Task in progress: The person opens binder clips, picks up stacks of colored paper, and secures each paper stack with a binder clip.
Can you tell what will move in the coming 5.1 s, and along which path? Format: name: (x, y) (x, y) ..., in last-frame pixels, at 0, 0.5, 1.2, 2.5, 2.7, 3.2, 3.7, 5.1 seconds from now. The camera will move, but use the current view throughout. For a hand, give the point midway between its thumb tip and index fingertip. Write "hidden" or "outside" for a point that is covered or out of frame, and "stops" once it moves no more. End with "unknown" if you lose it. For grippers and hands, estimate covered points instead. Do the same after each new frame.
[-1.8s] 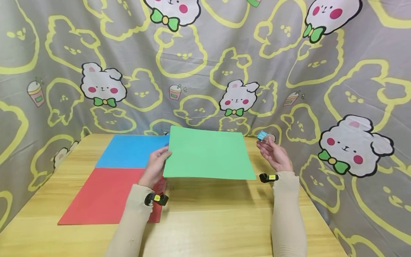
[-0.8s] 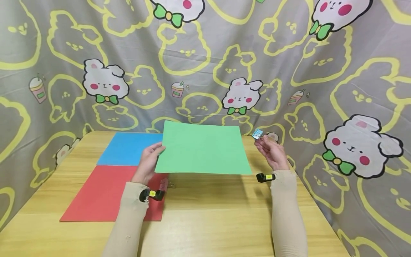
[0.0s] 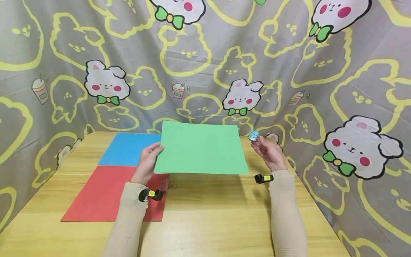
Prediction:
blue binder clip: (254, 136) (251, 136) (247, 138) (241, 141) (241, 143) (239, 145) stops
right hand: (260, 138) (257, 139) (253, 140) (248, 143) (247, 144) stops

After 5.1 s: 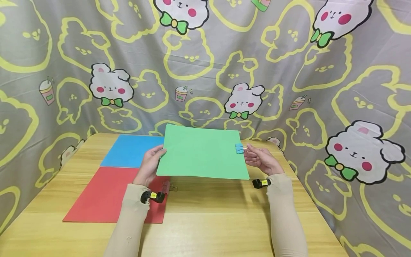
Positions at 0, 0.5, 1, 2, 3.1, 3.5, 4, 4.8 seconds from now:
green paper stack: (202, 152) (203, 152) (203, 152) (205, 156) (213, 165) (216, 172) (213, 182) (211, 189)
blue binder clip: (240, 149) (240, 148) (240, 149) (240, 149) (247, 153) (248, 158) (245, 166) (244, 177)
left hand: (166, 147) (166, 147) (166, 146) (167, 147) (177, 156) (177, 164) (174, 173) (172, 175)
right hand: (246, 149) (247, 148) (243, 145) (242, 146) (249, 148) (250, 154) (246, 164) (242, 173)

